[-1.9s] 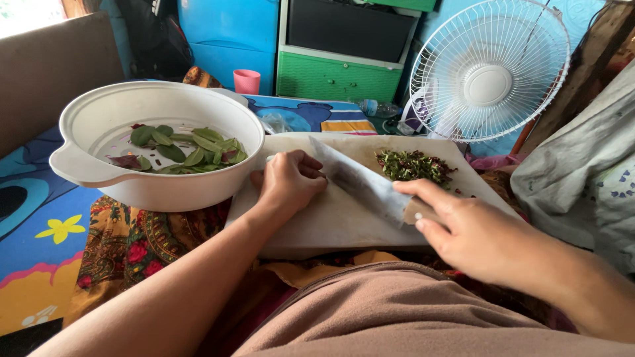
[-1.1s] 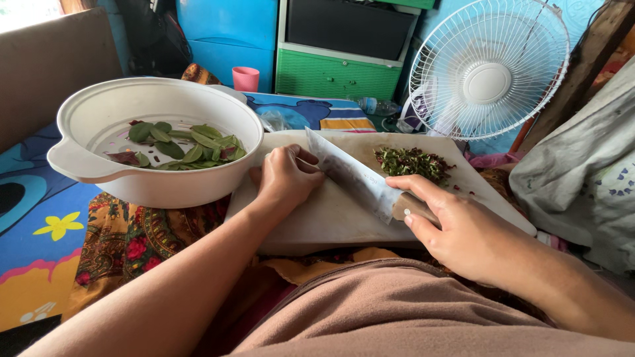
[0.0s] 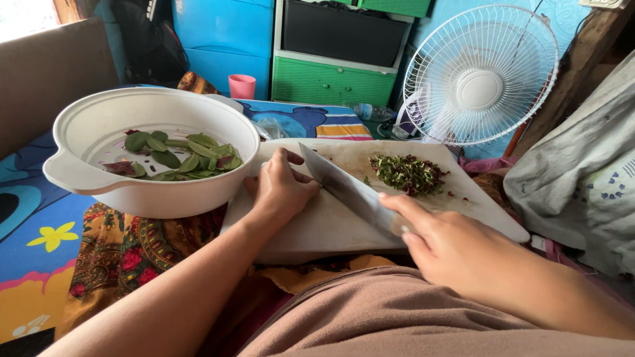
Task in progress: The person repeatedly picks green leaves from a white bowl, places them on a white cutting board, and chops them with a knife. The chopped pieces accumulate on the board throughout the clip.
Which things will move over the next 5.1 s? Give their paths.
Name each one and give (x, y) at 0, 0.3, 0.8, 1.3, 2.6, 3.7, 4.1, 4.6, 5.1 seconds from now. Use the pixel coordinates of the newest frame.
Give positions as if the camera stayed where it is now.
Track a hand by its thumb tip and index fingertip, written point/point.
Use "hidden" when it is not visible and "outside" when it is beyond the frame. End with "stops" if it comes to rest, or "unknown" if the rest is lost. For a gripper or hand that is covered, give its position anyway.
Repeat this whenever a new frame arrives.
kitchen knife with wooden handle: (375, 208) (379, 210) (414, 198) (373, 205) (403, 204) (367, 200) (370, 200) (365, 201) (387, 208)
left hand: (316, 186)/(297, 162) (315, 184)/(299, 164) (313, 187)/(299, 163) (313, 187)/(300, 164) (316, 188)/(301, 165) (314, 183)/(302, 165) (315, 182)/(296, 148) (316, 182)/(288, 140) (313, 179)/(298, 146)
right hand: (400, 234)/(383, 195) (406, 237)/(391, 204) (438, 224)/(423, 189) (392, 228)/(376, 194) (429, 232)/(413, 196) (387, 221)/(369, 185) (388, 221)/(372, 185) (386, 220)/(366, 183) (413, 233)/(393, 196)

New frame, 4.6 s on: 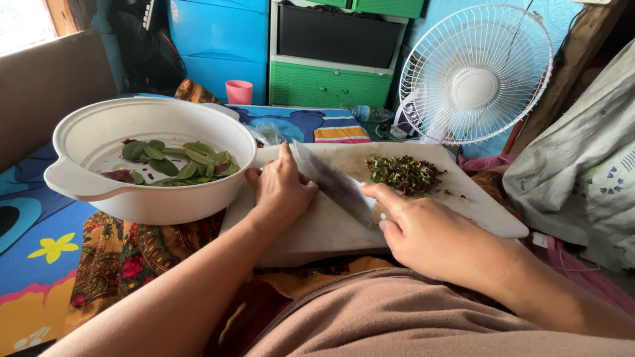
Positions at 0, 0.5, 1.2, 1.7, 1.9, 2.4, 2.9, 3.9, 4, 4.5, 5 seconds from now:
kitchen knife with wooden handle: (361, 202) (383, 209) (393, 205) (382, 210) (419, 198) (368, 184) (366, 186) (345, 193) (344, 193) (322, 184) (322, 184)
green leaf: hidden hidden hidden hidden hidden hidden hidden hidden hidden (217, 117) (340, 164)
left hand: (313, 185)/(284, 144) (310, 182)/(293, 150) (293, 181)/(285, 138) (291, 184)/(284, 143) (289, 185)/(282, 144) (292, 186)/(284, 145) (296, 186)/(289, 143) (194, 159)/(213, 156) (196, 158)/(209, 156) (195, 117)/(205, 106) (323, 161)/(328, 156)
right hand: (382, 222)/(361, 185) (410, 234)/(389, 197) (417, 230)/(403, 195) (407, 230)/(392, 196) (434, 220)/(425, 190) (381, 200)/(372, 177) (389, 203)/(380, 175) (366, 216)/(356, 185) (368, 217)/(356, 187) (362, 211)/(352, 184) (352, 166)/(348, 164)

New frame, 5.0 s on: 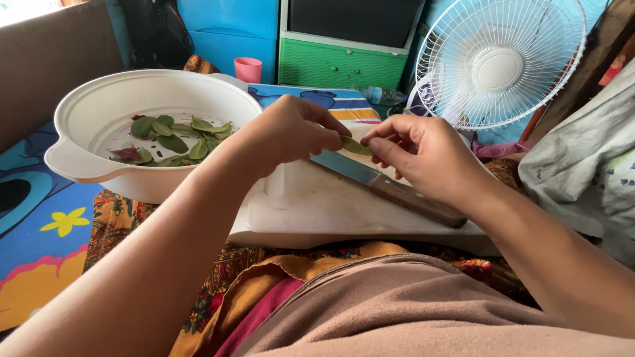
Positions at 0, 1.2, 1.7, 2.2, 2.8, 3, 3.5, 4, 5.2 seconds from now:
kitchen knife with wooden handle: (369, 178) (369, 178) (369, 178) (369, 178) (362, 177) (382, 155) (369, 187) (389, 196) (385, 195)
green leaf: (355, 146) (334, 194) (331, 198) (337, 200) (332, 181) stops
left hand: (338, 142)/(342, 137) (321, 199)/(326, 190) (317, 200)/(326, 190) (305, 204)/(324, 205) (307, 189)/(317, 191) (308, 190)/(315, 192) (308, 190)/(318, 189) (303, 193)/(323, 185) (304, 199)/(323, 188)
right hand: (368, 148)/(364, 146) (345, 201)/(346, 192) (345, 202)/(340, 196) (359, 203)/(349, 193) (381, 196)/(391, 187) (406, 177)/(404, 178) (392, 206)/(379, 174) (422, 224)/(402, 182) (420, 219)/(400, 185)

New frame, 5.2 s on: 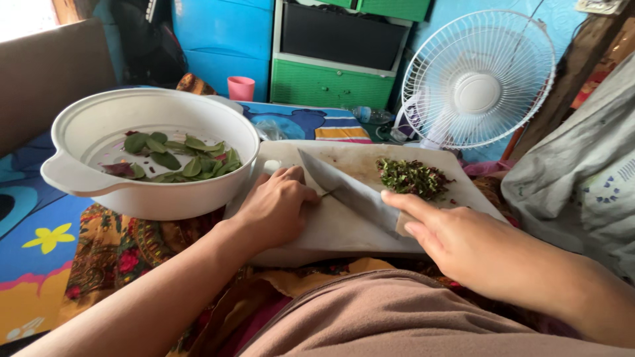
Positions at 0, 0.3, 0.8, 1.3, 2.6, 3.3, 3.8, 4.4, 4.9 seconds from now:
kitchen knife with wooden handle: (377, 208) (416, 202) (386, 203) (378, 206) (412, 197) (378, 206) (364, 199) (386, 208) (391, 203)
left hand: (298, 212)/(316, 202) (300, 206)/(319, 197) (299, 210)/(321, 198) (299, 209)/(322, 198) (297, 205)/(323, 195) (299, 209)/(325, 194) stops
right hand: (411, 232)/(391, 199) (439, 225)/(427, 197) (405, 219)/(396, 195) (394, 224)/(382, 189) (433, 216)/(426, 190) (401, 230)/(387, 195) (379, 220)/(366, 181) (409, 231)/(395, 200) (418, 228)/(405, 194)

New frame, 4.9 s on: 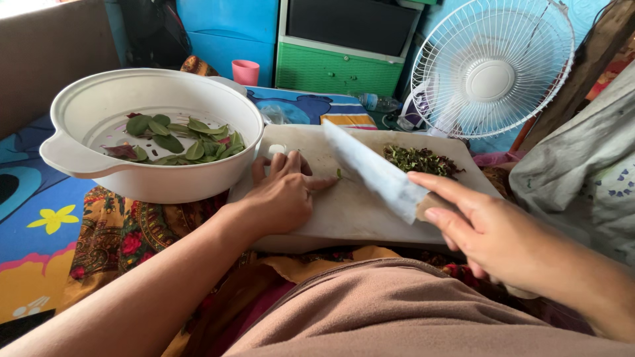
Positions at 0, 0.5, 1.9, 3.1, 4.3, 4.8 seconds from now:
kitchen knife with wooden handle: (400, 190) (420, 192) (378, 191) (395, 198) (386, 189) (444, 192)
left hand: (306, 194)/(334, 181) (307, 195)/(334, 182) (304, 194)/(324, 184) (306, 194)/(334, 181) (321, 196)/(329, 182) (323, 198)/(330, 181)
right hand: (426, 217)/(413, 182) (440, 217)/(428, 181) (395, 214)/(381, 173) (419, 224)/(403, 185) (401, 210)/(388, 177) (467, 218)/(455, 181)

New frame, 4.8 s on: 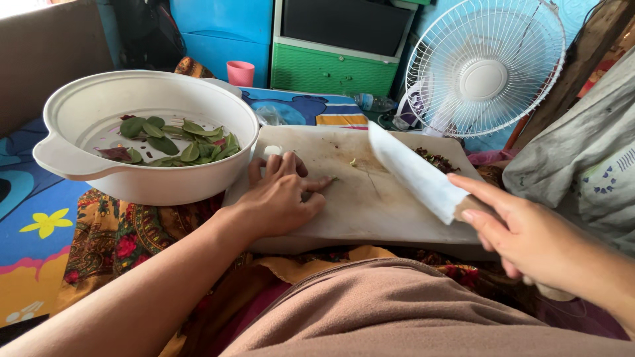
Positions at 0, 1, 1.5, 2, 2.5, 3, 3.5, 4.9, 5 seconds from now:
kitchen knife with wooden handle: (439, 192) (394, 199) (375, 190) (395, 199) (416, 189) (387, 192) (386, 194) (390, 197) (383, 191)
left hand: (319, 200)/(325, 183) (319, 198)/(325, 183) (318, 198)/(326, 183) (320, 195)/(326, 181) (321, 193)/(321, 187) (322, 190)/(323, 179) (323, 190)/(325, 181) (325, 182)/(320, 178) (326, 181)/(322, 177)
right hand: (461, 217)/(449, 182) (414, 219)/(407, 199) (389, 210)/(383, 184) (417, 221)/(407, 198) (433, 209)/(429, 186) (405, 213)/(397, 189) (407, 214)/(400, 192) (408, 221)/(400, 196) (398, 212)/(391, 189)

